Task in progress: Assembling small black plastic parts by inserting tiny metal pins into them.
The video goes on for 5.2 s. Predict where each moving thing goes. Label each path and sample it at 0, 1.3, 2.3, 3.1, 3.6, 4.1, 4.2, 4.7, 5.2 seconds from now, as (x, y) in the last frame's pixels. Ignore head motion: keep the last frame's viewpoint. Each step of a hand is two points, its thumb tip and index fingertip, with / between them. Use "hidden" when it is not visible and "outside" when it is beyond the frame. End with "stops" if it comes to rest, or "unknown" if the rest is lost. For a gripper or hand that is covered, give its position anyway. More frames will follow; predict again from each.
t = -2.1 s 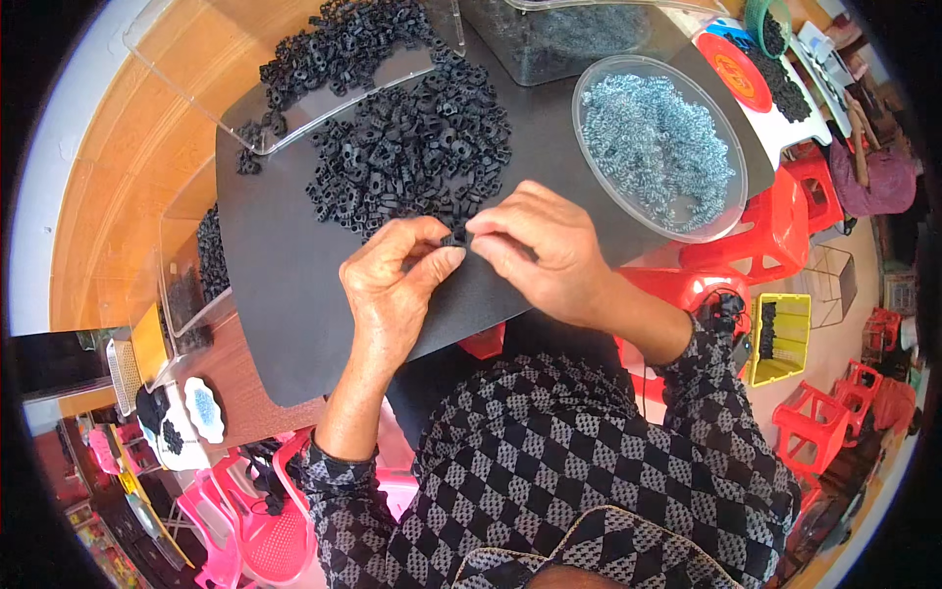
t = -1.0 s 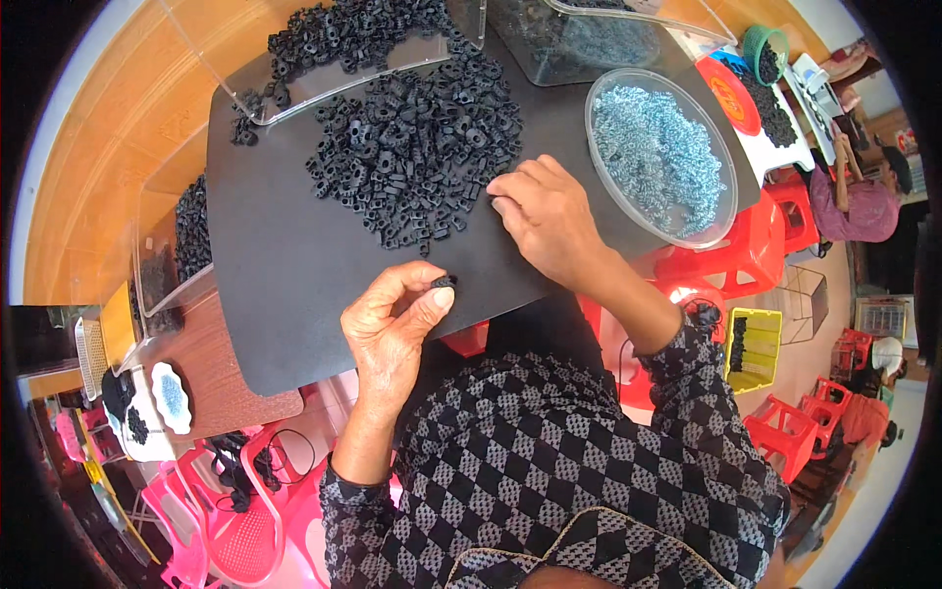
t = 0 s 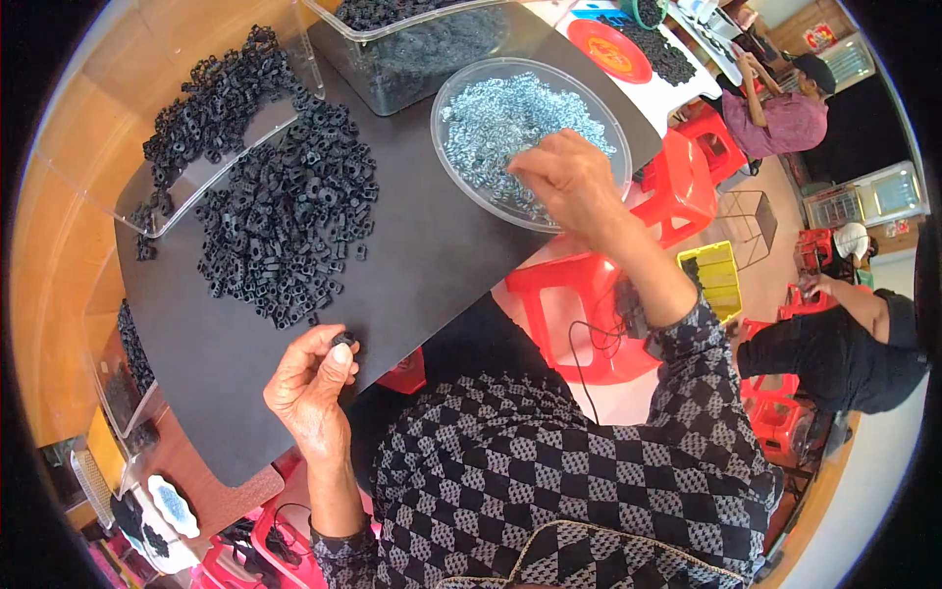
black plastic housing: (344, 342) (343, 341) (342, 339) (340, 320) (339, 329) (338, 343) (339, 345) (343, 351) (338, 356)
tiny metal spring: hidden hidden (370, 236) (362, 278) (337, 330) hidden hidden hidden hidden
tiny metal spring: hidden hidden (353, 236) (337, 281) stops
left hand: (343, 344)/(334, 328) (344, 348)/(334, 332) (345, 344)/(337, 330) (339, 326)/(334, 305) (336, 333)/(335, 317) (341, 343)/(336, 325) (336, 353)/(329, 332) (343, 356)/(339, 337) (344, 361)/(339, 342)
right hand: (527, 173)/(521, 172) (495, 165)/(494, 161) (386, 239)/(389, 227) (381, 276)/(374, 264) (358, 320)/(354, 317) (362, 359)/(339, 331) (368, 380)/(333, 336) (360, 336)/(346, 330) (363, 359)/(342, 345)

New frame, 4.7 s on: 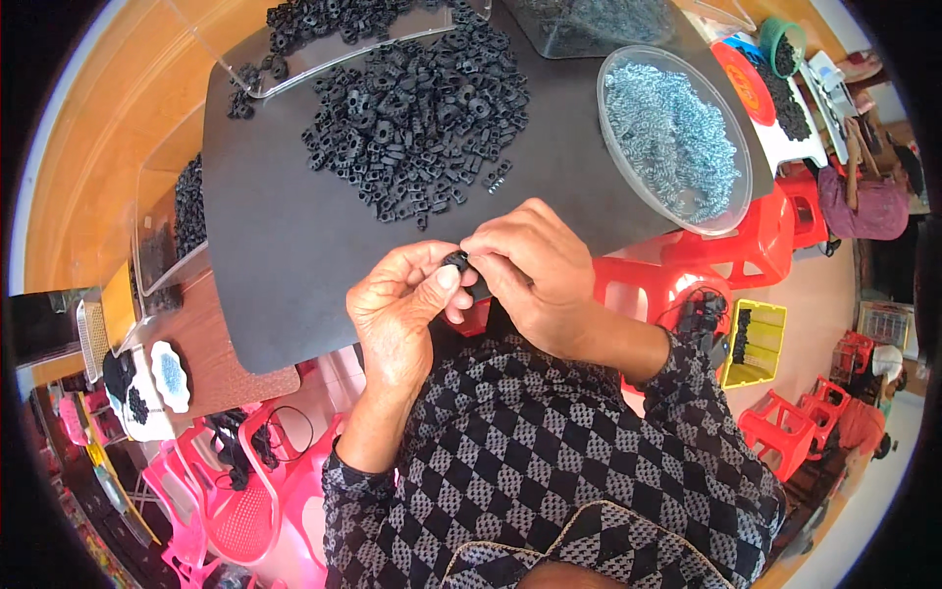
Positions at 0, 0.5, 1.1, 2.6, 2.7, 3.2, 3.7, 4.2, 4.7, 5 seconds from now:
black plastic housing: (456, 262) (449, 265) (437, 272) (442, 270) (441, 269) (442, 267) (451, 262) (456, 265) (453, 269) (452, 273)
small black plastic insert: hidden hidden hidden hidden hidden hidden (474, 247) (469, 255) (462, 263) (463, 262)
left hand: (453, 267)/(452, 248) (451, 272)/(451, 252) (432, 275)/(431, 259) (437, 272)/(436, 259) (437, 272)/(436, 259) (436, 269)/(436, 257) (446, 266)/(451, 250) (454, 269)/(458, 253) stops
right hand: (479, 253)/(475, 240) (473, 277)/(468, 253) (516, 196)/(525, 179) (533, 175)/(534, 171) (533, 172)/(534, 167) (517, 158)/(523, 151) (486, 253)/(478, 235) (479, 260)/(476, 240) (477, 259)/(474, 252) (473, 262)/(485, 265)

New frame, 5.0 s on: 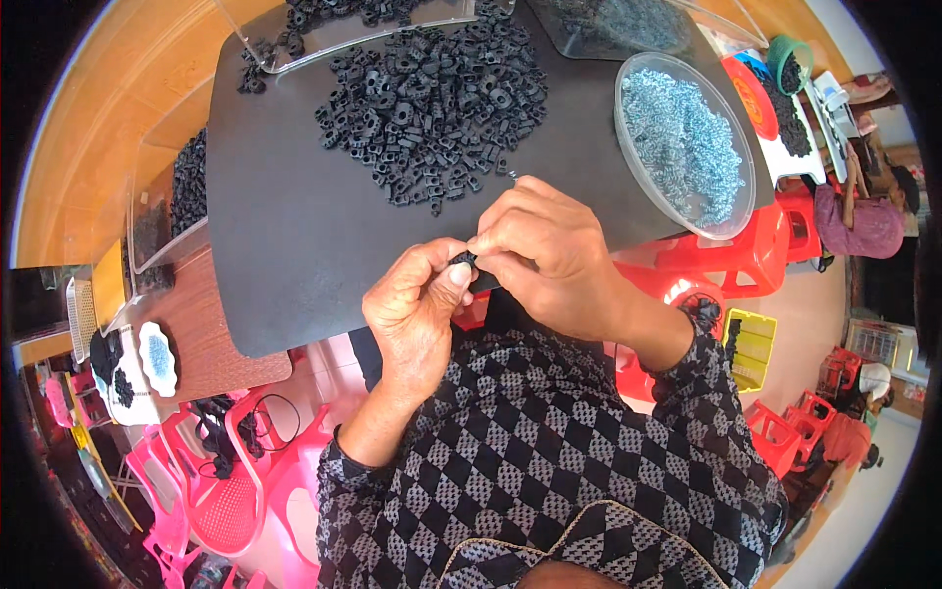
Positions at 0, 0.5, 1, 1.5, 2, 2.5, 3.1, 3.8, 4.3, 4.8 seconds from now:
black plastic housing: (464, 261) (462, 259) (461, 263) (465, 274) (457, 283) (459, 274) (463, 283) (456, 278) (457, 283) (465, 286)
small black plastic insert: (476, 250) (477, 248) (474, 254) (480, 271) (473, 289) (477, 277) (479, 284) stops
left hand: (468, 265)/(466, 248) (464, 262)/(461, 249) (466, 269)/(462, 256) (470, 281)/(466, 266) (456, 282)/(456, 271) (458, 279)/(458, 260) (467, 287)/(472, 274) (452, 286)/(463, 274) stops
right hand: (486, 251)/(499, 254) (487, 249)/(488, 234) (489, 259)/(503, 254) (495, 288)/(516, 279) (493, 312)/(505, 300) (497, 285)/(513, 286) (494, 294)/(517, 287) (480, 292)/(499, 284) (483, 293)/(503, 288) (483, 304)/(501, 296)

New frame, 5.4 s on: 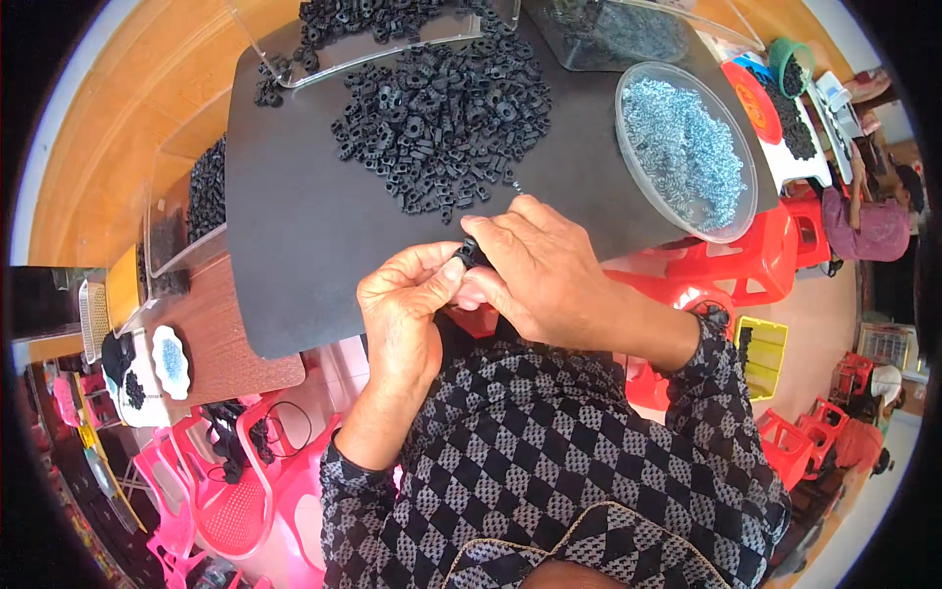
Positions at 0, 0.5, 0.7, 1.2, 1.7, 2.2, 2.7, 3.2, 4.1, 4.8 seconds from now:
black plastic housing: (469, 255) (474, 257) (476, 262) (479, 275) (535, 226) outside hidden hidden hidden hidden
tiny metal spring: (517, 187) (517, 187) (517, 187) (517, 187) (517, 187) (517, 187) (517, 187) (505, 194) (529, 206) (534, 205)
left hand: (456, 260)/(462, 249) (456, 258)/(465, 246) (467, 272)/(469, 260) (470, 283)/(472, 268) (459, 269)/(468, 262) (443, 254)/(442, 236) (460, 221)/(464, 201) (439, 182)/(447, 162) (445, 231)/(442, 204) (375, 178)/(376, 156)
right hand: (478, 282)/(477, 224) (474, 281)/(495, 244) (479, 283)/(479, 224) (480, 294)/(506, 273) (526, 236)/(552, 203) outside (670, 1)/outside (503, 213)/(518, 197) (533, 213)/(544, 206) (537, 217)/(548, 208)

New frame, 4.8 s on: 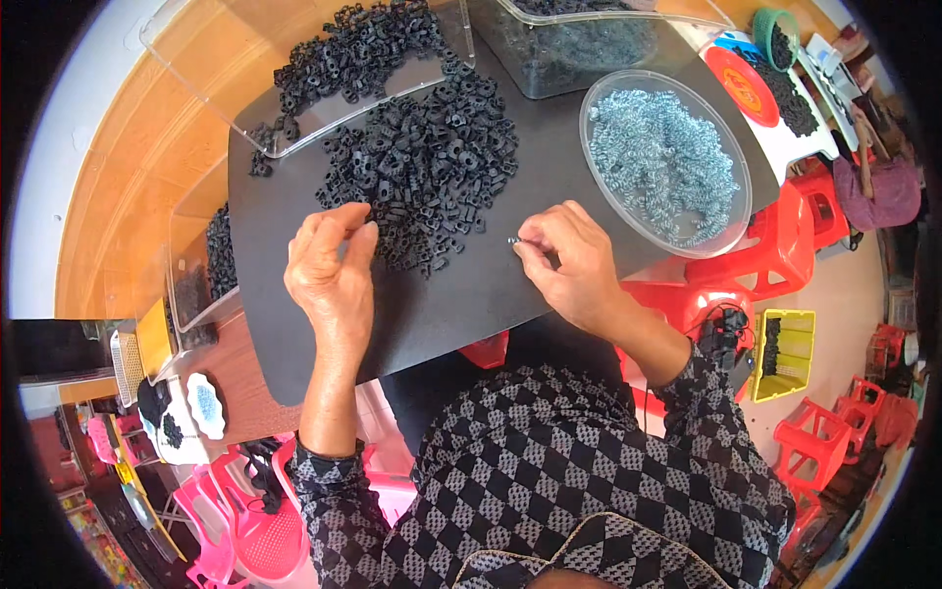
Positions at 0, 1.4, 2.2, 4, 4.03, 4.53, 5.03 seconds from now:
tiny metal spring: (514, 240) (514, 236) (514, 237) (451, 302) (451, 302) (448, 306) (445, 309)
left hand: (367, 232)/(364, 213) (367, 195)/(360, 197) (400, 188)/(379, 198) (442, 307)/(432, 289) (442, 307)/(433, 290) (450, 312)/(440, 295) (452, 309)/(445, 291)
right hand: (524, 248)/(532, 239) (526, 245)/(536, 235) (527, 242)/(534, 233) (482, 297)/(481, 290) (481, 297)/(481, 291) (471, 307)/(465, 297) (469, 306)/(450, 288)

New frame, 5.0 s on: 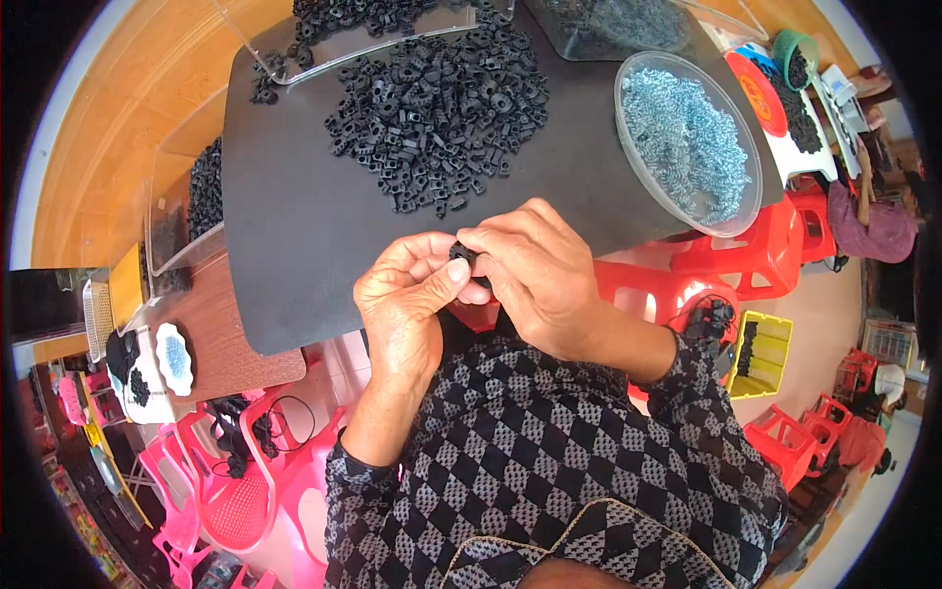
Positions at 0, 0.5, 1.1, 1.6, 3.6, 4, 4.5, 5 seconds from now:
black plastic housing: (462, 255) (455, 263) (456, 265) (462, 265) (469, 283) (470, 281) (468, 293) (468, 283)
small black plastic insert: hidden hidden hidden (488, 247) (485, 275) (488, 275) (479, 286) (485, 276)
left hand: (465, 260)/(457, 241) (458, 271)/(456, 252) (458, 272)/(456, 253) (463, 271)/(463, 249) (491, 289)/(480, 274) (479, 290)/(473, 268) (476, 298)/(466, 281) (473, 290)/(473, 268)
right hand: (485, 259)/(471, 235) (517, 236)/(504, 213) (513, 182)/(515, 168) (506, 244)/(497, 231) (495, 293)/(516, 282) (505, 279)/(516, 276) (493, 308)/(513, 300) (504, 283)/(509, 282)

